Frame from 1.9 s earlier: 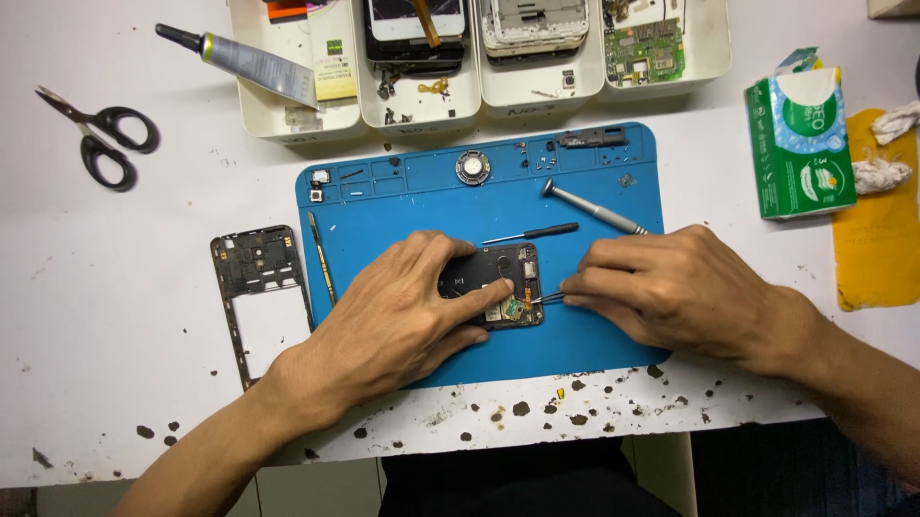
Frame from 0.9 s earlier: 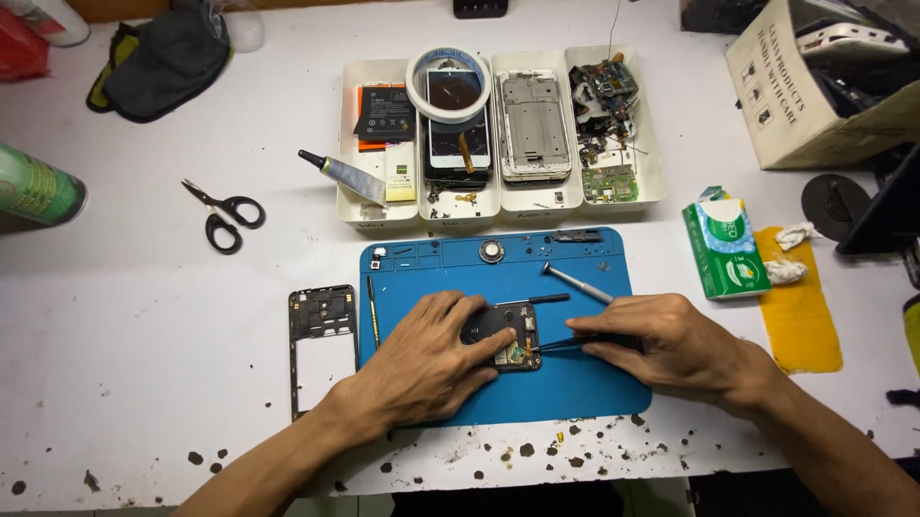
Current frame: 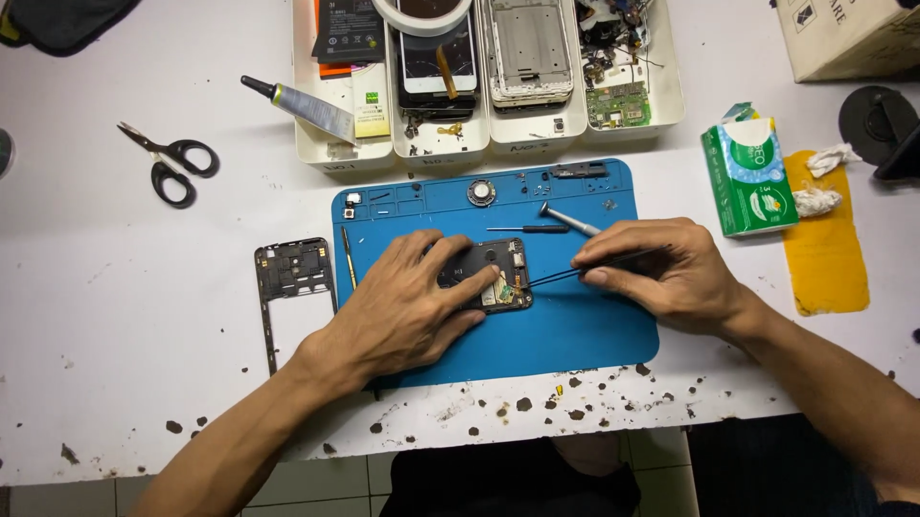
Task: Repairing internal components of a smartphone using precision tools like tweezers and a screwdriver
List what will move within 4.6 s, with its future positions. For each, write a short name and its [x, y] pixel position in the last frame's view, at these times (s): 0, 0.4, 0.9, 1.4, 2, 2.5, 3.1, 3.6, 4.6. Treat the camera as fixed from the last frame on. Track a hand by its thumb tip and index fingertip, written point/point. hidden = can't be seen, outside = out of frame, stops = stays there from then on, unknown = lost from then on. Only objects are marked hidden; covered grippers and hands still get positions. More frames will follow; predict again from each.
black tweezers: [597, 266] [597, 275] [588, 285] [587, 288] [585, 286] [586, 289] [585, 291] [581, 286] [575, 288]
right hand: [590, 273]/[577, 259] [600, 292]/[586, 266] [566, 295]/[559, 277] [562, 291]/[560, 280] [560, 287]/[560, 278] [558, 294]/[560, 283] [565, 294]/[561, 287] [556, 292]/[556, 279] [548, 280]/[578, 292]

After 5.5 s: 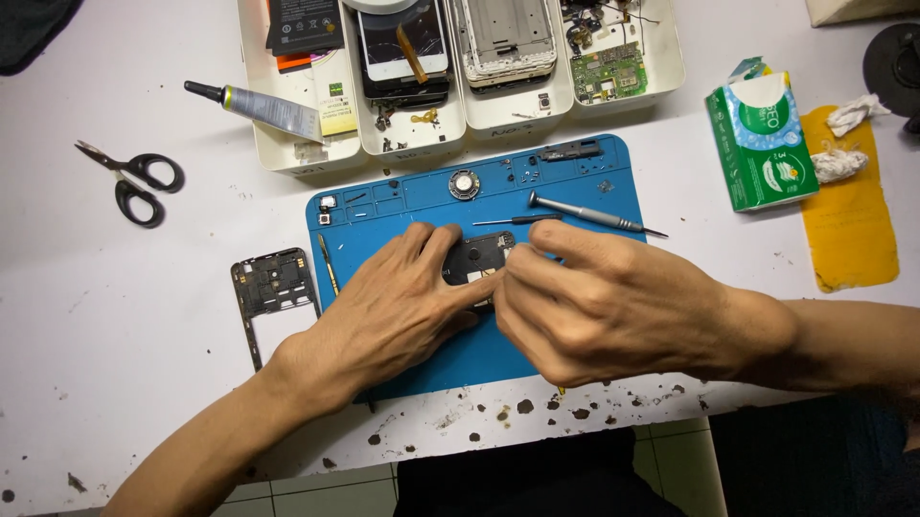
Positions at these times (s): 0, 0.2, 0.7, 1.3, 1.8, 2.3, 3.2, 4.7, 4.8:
black tweezers: [553, 261] [565, 260] [589, 258] [578, 259] [579, 266] [575, 255] [575, 271] [579, 259] [579, 258]
left hand: [451, 286]/[498, 267] [465, 296]/[501, 265] [475, 302]/[508, 262] [462, 293]/[503, 263] [476, 311]/[505, 264] [454, 282]/[512, 262] [454, 288]/[504, 265] [476, 308]/[497, 261] [477, 309]/[498, 260]
right hand: [509, 289]/[526, 289] [513, 307]/[509, 286] [564, 278]/[567, 256] [550, 269]/[557, 258] [564, 272]/[553, 265] [552, 266]/[556, 256] [577, 266]/[554, 251] [565, 271]/[559, 254] [565, 272]/[559, 256]

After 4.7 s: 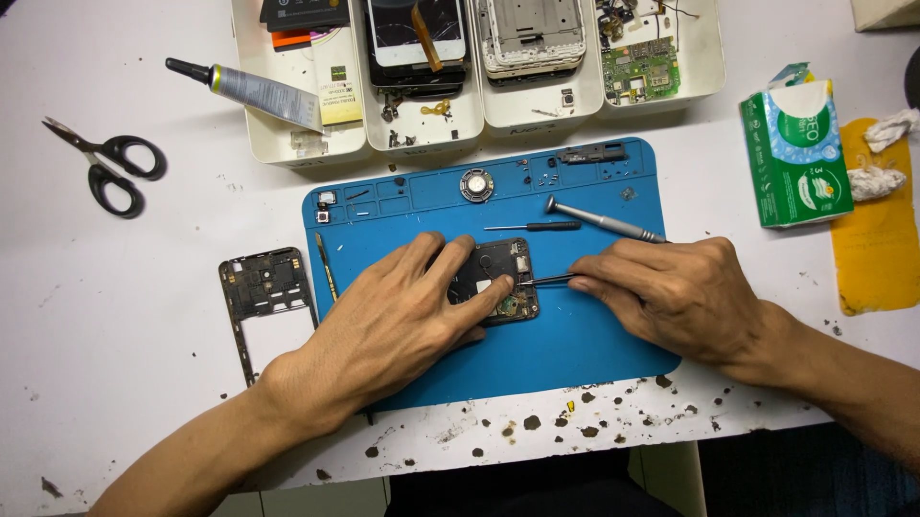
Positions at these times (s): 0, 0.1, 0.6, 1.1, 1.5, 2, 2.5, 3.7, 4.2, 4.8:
black tweezers: [594, 274] [593, 274] [597, 280] [593, 288] [593, 301] [590, 285] [586, 282] [601, 277] stops
left hand: [481, 322]/[507, 275] [482, 323]/[508, 274] [476, 321]/[507, 275] [475, 321]/[501, 277] [480, 322]/[500, 278] [479, 337]/[499, 254] [402, 320]/[402, 266] [485, 348]/[499, 286] [491, 327]/[500, 282] [489, 329]/[499, 283]
right hand: [578, 286]/[572, 269] [578, 287]/[572, 270] [577, 287]/[571, 267] [572, 299]/[574, 282] [575, 299]/[572, 288] [573, 300]/[580, 281] [593, 300]/[575, 272] [601, 288]/[590, 269] [602, 282]/[588, 260] [621, 274]/[586, 265]

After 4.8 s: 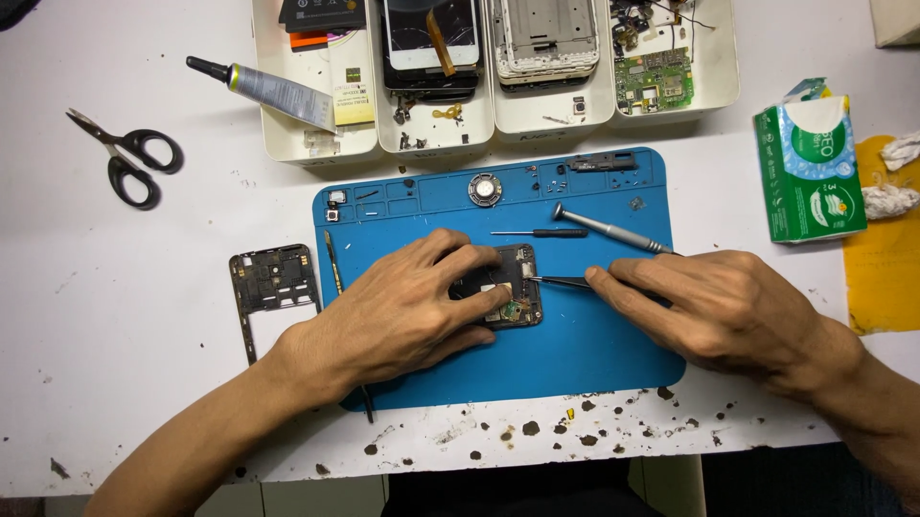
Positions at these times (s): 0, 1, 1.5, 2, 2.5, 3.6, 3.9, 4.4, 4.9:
right hand: [628, 286]/[593, 276] [614, 289]/[588, 275] [589, 299]/[588, 278] [606, 293]/[602, 261] [602, 299]/[597, 270] [602, 296]/[594, 275] [610, 293]/[592, 278] [600, 295]/[591, 271] [595, 289]/[592, 262]

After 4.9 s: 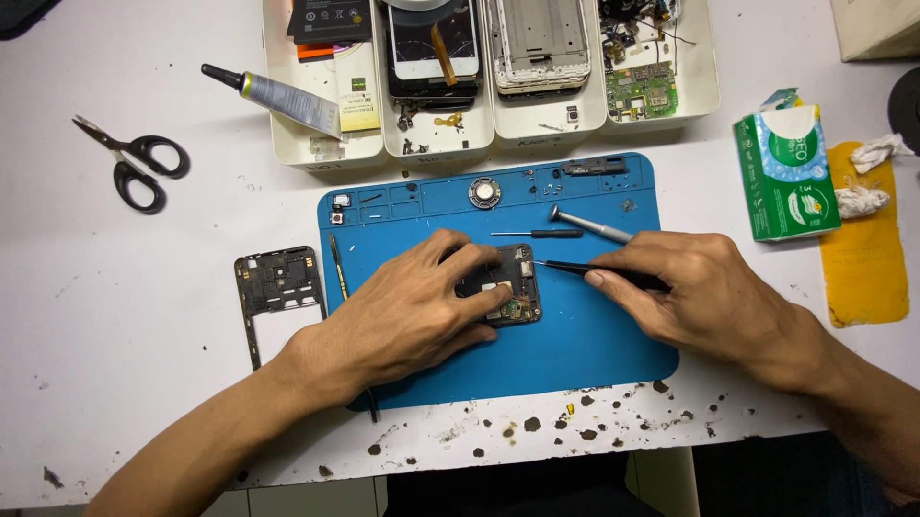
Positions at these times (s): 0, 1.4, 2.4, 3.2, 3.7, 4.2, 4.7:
left hand: [493, 333]/[504, 289] [494, 334]/[505, 290] [494, 335]/[505, 289] [495, 332]/[506, 289] [492, 340]/[523, 246] [495, 335]/[522, 259] [495, 336]/[525, 254]
right hand: [592, 286]/[588, 260] [591, 296]/[583, 272] [600, 293]/[588, 271] [583, 288]/[583, 292] [587, 289]/[583, 272] stops

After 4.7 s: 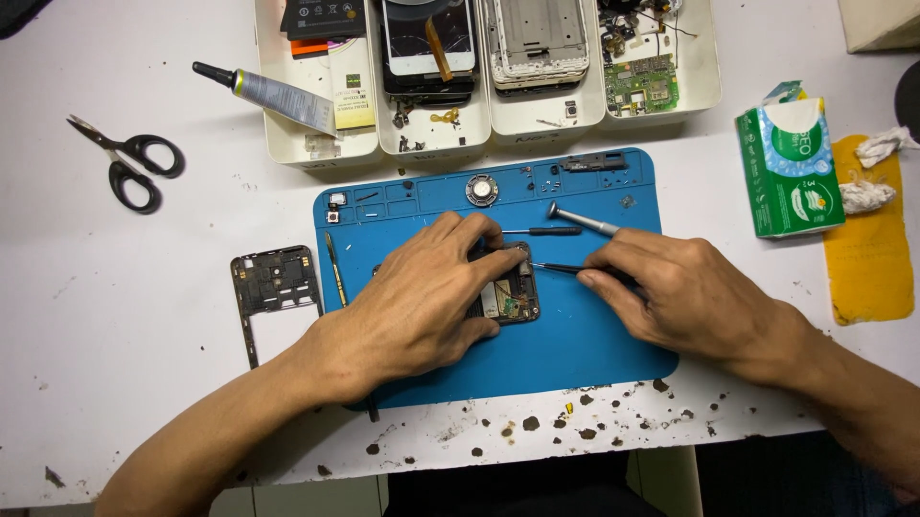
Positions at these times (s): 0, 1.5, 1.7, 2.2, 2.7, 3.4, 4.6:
black tweezers: [602, 274] [625, 280] [625, 291] [650, 266] [667, 226] [652, 205] [607, 216]
opened black smartphone: [459, 286] [458, 288] [459, 288] [464, 294] [465, 292] [457, 291] [469, 305]
left hand: [494, 335]/[524, 252] [497, 337]/[503, 240] [497, 339]/[502, 246] [498, 318]/[528, 263] [502, 315]/[515, 262] [493, 340]/[508, 236] [510, 345]/[500, 265]
right hand: [585, 284]/[584, 268] [589, 303]/[592, 277] [580, 314]/[572, 287] [589, 297]/[584, 273] [611, 259]/[601, 246] [598, 251]/[592, 236] [570, 258]/[569, 238]

